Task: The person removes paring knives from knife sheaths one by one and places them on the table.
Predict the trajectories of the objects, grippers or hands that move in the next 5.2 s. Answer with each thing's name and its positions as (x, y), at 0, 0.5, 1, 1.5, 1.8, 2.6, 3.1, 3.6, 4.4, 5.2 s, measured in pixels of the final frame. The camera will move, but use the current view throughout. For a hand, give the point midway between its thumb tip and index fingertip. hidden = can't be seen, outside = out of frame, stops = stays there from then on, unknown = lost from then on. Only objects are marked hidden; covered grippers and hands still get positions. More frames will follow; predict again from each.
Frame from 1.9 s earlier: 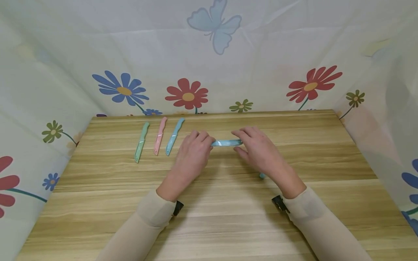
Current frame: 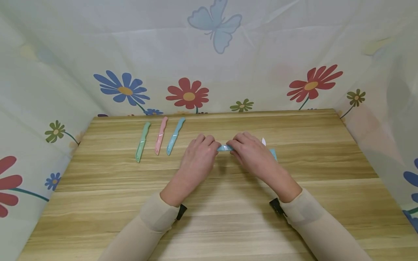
left hand: (213, 149) (213, 149) (212, 149) (211, 149) (211, 148) (210, 147) (209, 147) (208, 146) (207, 145) (205, 144)

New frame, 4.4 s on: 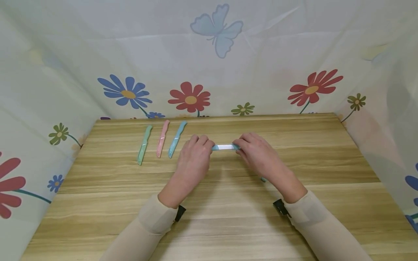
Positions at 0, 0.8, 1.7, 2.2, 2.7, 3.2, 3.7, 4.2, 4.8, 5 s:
blue-handled paring knife: (216, 147) (215, 146) (213, 145) (211, 144) (210, 144) (214, 143) (222, 144) (231, 146) (244, 151) (247, 152)
blue knife sheath: (236, 147) hidden (239, 145) (241, 143) (244, 141) (253, 140) (258, 140) (259, 143) (257, 149) (257, 149)
left hand: (208, 148) (206, 147) (203, 146) (201, 145) (200, 144) (204, 145) (213, 146) (224, 149) (236, 151) (238, 152)

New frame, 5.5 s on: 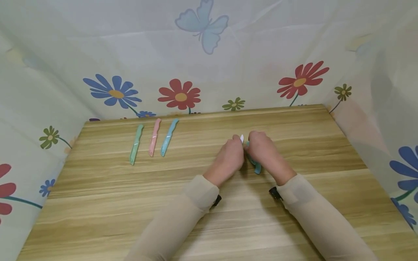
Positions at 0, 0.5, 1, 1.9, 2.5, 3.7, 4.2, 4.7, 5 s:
left hand: (235, 147) (237, 145) (236, 145) (236, 146) (227, 142) (195, 138) (178, 127) (172, 123) (173, 123)
right hand: (243, 147) (246, 147) (244, 147) (244, 146) (240, 141) (215, 149) (210, 152) (205, 153) (204, 153)

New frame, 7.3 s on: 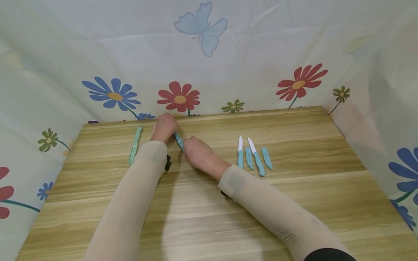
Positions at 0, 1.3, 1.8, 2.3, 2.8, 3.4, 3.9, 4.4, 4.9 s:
blue-handled paring knife: (177, 137) (188, 135) (195, 140) (203, 144) (211, 145) (219, 146) stops
blue knife sheath: (181, 145) (198, 141) (207, 141) (219, 142) (225, 142) stops
left hand: (170, 130) (175, 119) (179, 124) (188, 131) (193, 136) (196, 140) (194, 138) (200, 134) (208, 141)
right hand: (186, 151) (199, 146) (208, 145) (220, 145) (224, 144) stops

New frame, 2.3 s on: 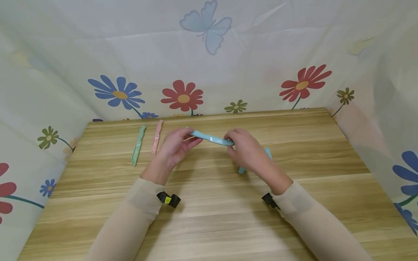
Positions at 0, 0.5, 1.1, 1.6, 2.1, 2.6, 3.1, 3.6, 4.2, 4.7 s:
blue-handled paring knife: (208, 138) (214, 140) (218, 142) (218, 141) (218, 140) (218, 141) (219, 142) stops
blue knife sheath: (222, 141) (228, 141) (231, 141) (230, 141) (231, 140) (231, 141) (230, 142) (230, 143) (228, 146) (228, 146)
left hand: (191, 130) (196, 135) (198, 139) (197, 137) (203, 133) (210, 140) (211, 142) stops

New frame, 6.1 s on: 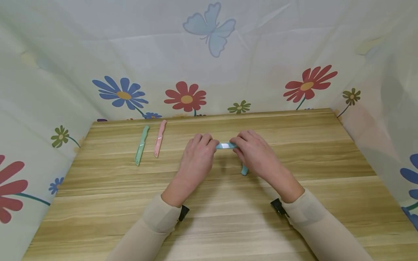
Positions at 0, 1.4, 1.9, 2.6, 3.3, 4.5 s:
blue-handled paring knife: (221, 146) (218, 145) (217, 144) (216, 143) stops
blue knife sheath: (233, 146) (234, 145) (236, 143) (237, 143) (237, 142) (240, 141)
left hand: (212, 146) (209, 145) (207, 144) (205, 144) stops
right hand: (227, 147) (229, 146) (230, 145) (231, 145) (232, 143) (235, 142)

